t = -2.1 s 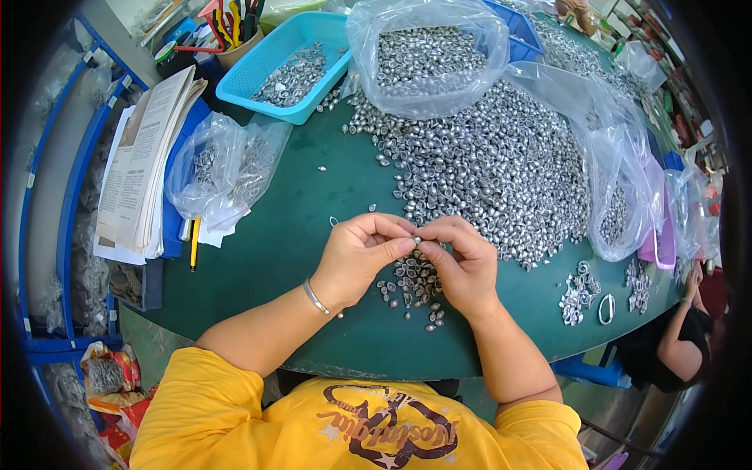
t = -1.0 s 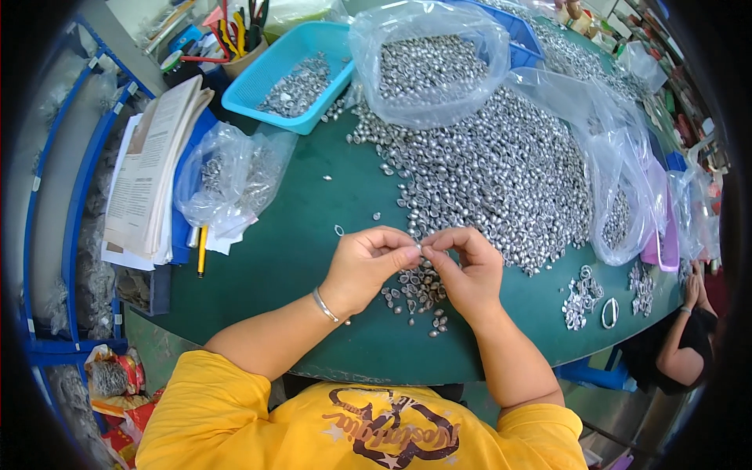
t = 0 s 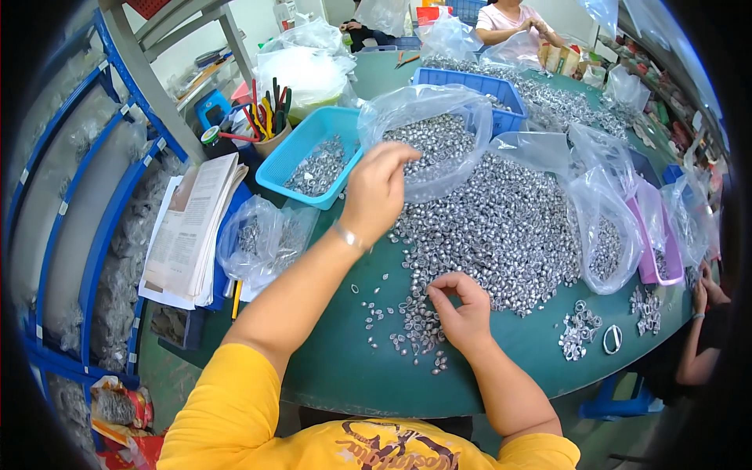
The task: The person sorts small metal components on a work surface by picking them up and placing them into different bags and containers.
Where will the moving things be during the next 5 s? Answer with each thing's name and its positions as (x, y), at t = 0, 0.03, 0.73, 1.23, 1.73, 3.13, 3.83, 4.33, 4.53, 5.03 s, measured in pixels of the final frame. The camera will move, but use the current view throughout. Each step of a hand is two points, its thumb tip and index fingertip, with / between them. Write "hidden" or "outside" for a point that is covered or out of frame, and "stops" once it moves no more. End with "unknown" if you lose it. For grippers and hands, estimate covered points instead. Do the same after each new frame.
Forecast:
left hand: (402, 168)/(411, 161) (410, 153)/(420, 146) (422, 130)/(420, 115) (437, 170)/(437, 161) (389, 158)/(389, 156) (433, 130)/(437, 131) (431, 199)/(438, 161) (397, 371)/(407, 346) (393, 368)/(398, 354) (394, 372)/(398, 364)
right hand: (434, 289)/(437, 286) (432, 290)/(437, 286) (427, 298)/(432, 294) (414, 307)/(417, 304) (418, 300)/(421, 295) (414, 307)/(416, 302) (418, 301)/(420, 296) (412, 374)/(414, 341) (433, 369)/(440, 336) (432, 381)/(434, 359)

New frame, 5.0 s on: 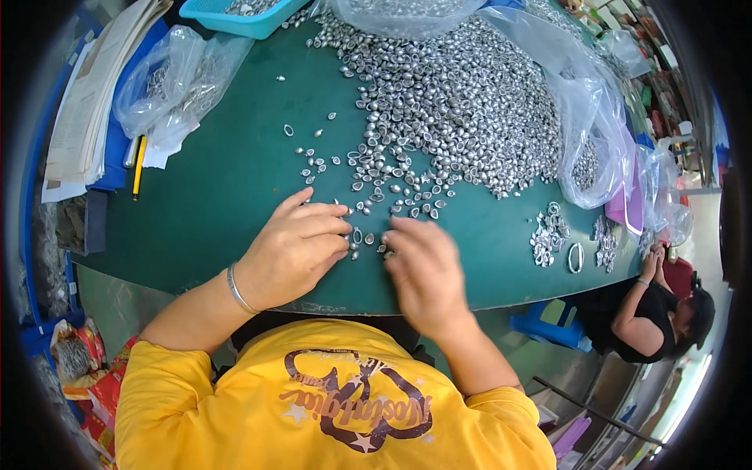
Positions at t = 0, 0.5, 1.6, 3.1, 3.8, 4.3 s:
handful of silver metal shells: hidden (417, 221) (446, 226) (434, 187) (495, 219) (475, 198)
handful of silver metal shells: hidden hidden hidden hidden (390, 166) (410, 180)
left hand: (339, 250)/(345, 239) (348, 237)/(358, 228) (409, 219)/(413, 212) (418, 187)/(421, 179) (379, 145)/(387, 164) (407, 188)/(401, 181)
right hand: (390, 264)/(394, 234) (421, 227)/(423, 218) (453, 223)/(438, 210) (437, 191)/(442, 187) (489, 192)/(484, 204) (481, 179)/(473, 181)

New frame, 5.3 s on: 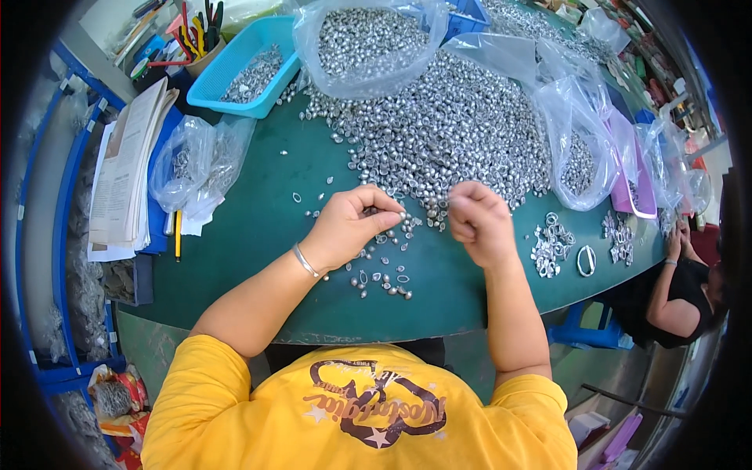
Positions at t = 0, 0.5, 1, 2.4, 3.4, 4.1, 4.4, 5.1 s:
handful of silver metal shells: (439, 218) (430, 213) (439, 234) (409, 231) (396, 232) (431, 270) (390, 278) (406, 281)
handful of silver metal shells: (372, 211) (325, 235) hidden (386, 236) (348, 237) (329, 242) (366, 253) (352, 255)
left hand: (395, 220)/(399, 212) (325, 222)/(330, 219) (344, 246)/(343, 245) (374, 230)/(382, 235) (363, 240)/(361, 235) (326, 233)/(336, 231) (359, 259)/(357, 251) (341, 251)/(353, 247)
right hand: (456, 203)/(449, 202) (432, 214)/(438, 208) (442, 233)/(435, 236) (418, 225)/(412, 231) (399, 234)/(403, 230) (435, 257)/(425, 256) (395, 283)/(394, 277) (406, 270)/(406, 266)

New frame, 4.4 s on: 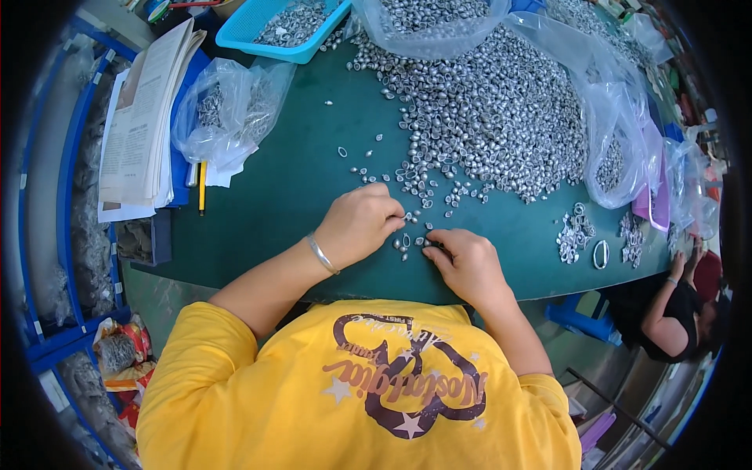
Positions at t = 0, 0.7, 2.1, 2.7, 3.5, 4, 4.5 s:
handful of silver metal shells: (428, 243) (443, 248) (433, 261) (446, 260) (400, 242) (455, 245) hidden
handful of silver metal shells: (407, 216) (398, 219) (422, 235) (388, 227) (344, 217) (352, 227) (361, 237)
left hand: (399, 221)/(398, 213) (387, 214)/(399, 211) (418, 233)/(422, 230) (425, 271)/(429, 262) (368, 219)/(368, 213) (396, 248)/(403, 240) (365, 224)/(376, 226)
right hand: (432, 249)/(431, 242) (444, 237)/(445, 233) (438, 264)/(439, 257) (447, 265)/(453, 257) (404, 249)/(406, 243) (431, 242)/(433, 237) (451, 229)/(451, 238)

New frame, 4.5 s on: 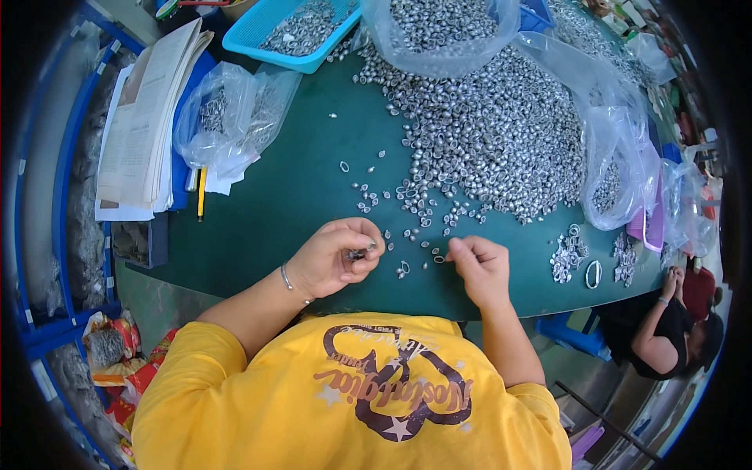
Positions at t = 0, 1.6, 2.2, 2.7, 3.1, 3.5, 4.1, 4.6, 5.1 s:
handful of silver metal shells: hidden (468, 200) (438, 179) (442, 186) (484, 205) (465, 186) hidden hidden (479, 189)
handful of silver metal shells: (360, 253) hidden hidden (410, 192) (404, 187) (400, 181) (393, 173) (393, 172) (414, 179)
left hand: (364, 240)/(375, 242) (409, 196)/(410, 189) (397, 193)/(401, 187) (402, 186)/(409, 190) (394, 181)/(406, 182) (386, 176)/(398, 182) (385, 174)/(389, 179) (412, 174)/(409, 173) (404, 176)/(416, 171)
right hand: (448, 247)/(447, 255) (448, 195)/(448, 192) (440, 179)/(440, 177) (443, 191)/(443, 185) (475, 178)/(470, 181) (452, 182)/(450, 181) (461, 180)/(454, 192) (446, 177)/(441, 175) (479, 175)/(472, 167)

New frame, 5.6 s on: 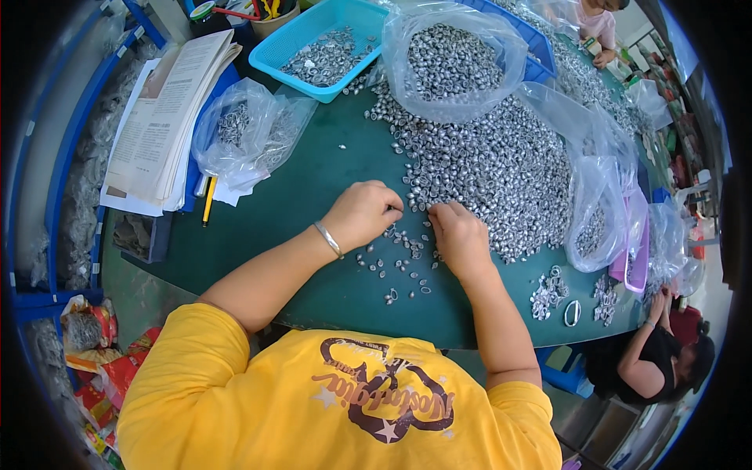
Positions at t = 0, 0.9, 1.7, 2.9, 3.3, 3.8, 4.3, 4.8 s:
handful of silver metal shells: (466, 235) (462, 246) (452, 266) hidden hidden hidden hidden hidden
handful of silver metal shells: (389, 208) (350, 196) (377, 233) hidden hidden hidden hidden hidden
left hand: (399, 212)/(397, 207) (378, 193)/(380, 193) (401, 241)/(400, 236) (319, 189)/(319, 180) (391, 229)/(394, 221) (324, 170)/(332, 162) (351, 214)/(349, 207) (393, 298)/(397, 291)
right hand: (434, 216)/(435, 212) (441, 238)/(441, 239) (448, 250)/(434, 248) (506, 79)/(501, 69) (408, 239)/(411, 230) (480, 227)/(478, 224) (430, 291)/(437, 288) (445, 266)/(447, 257)

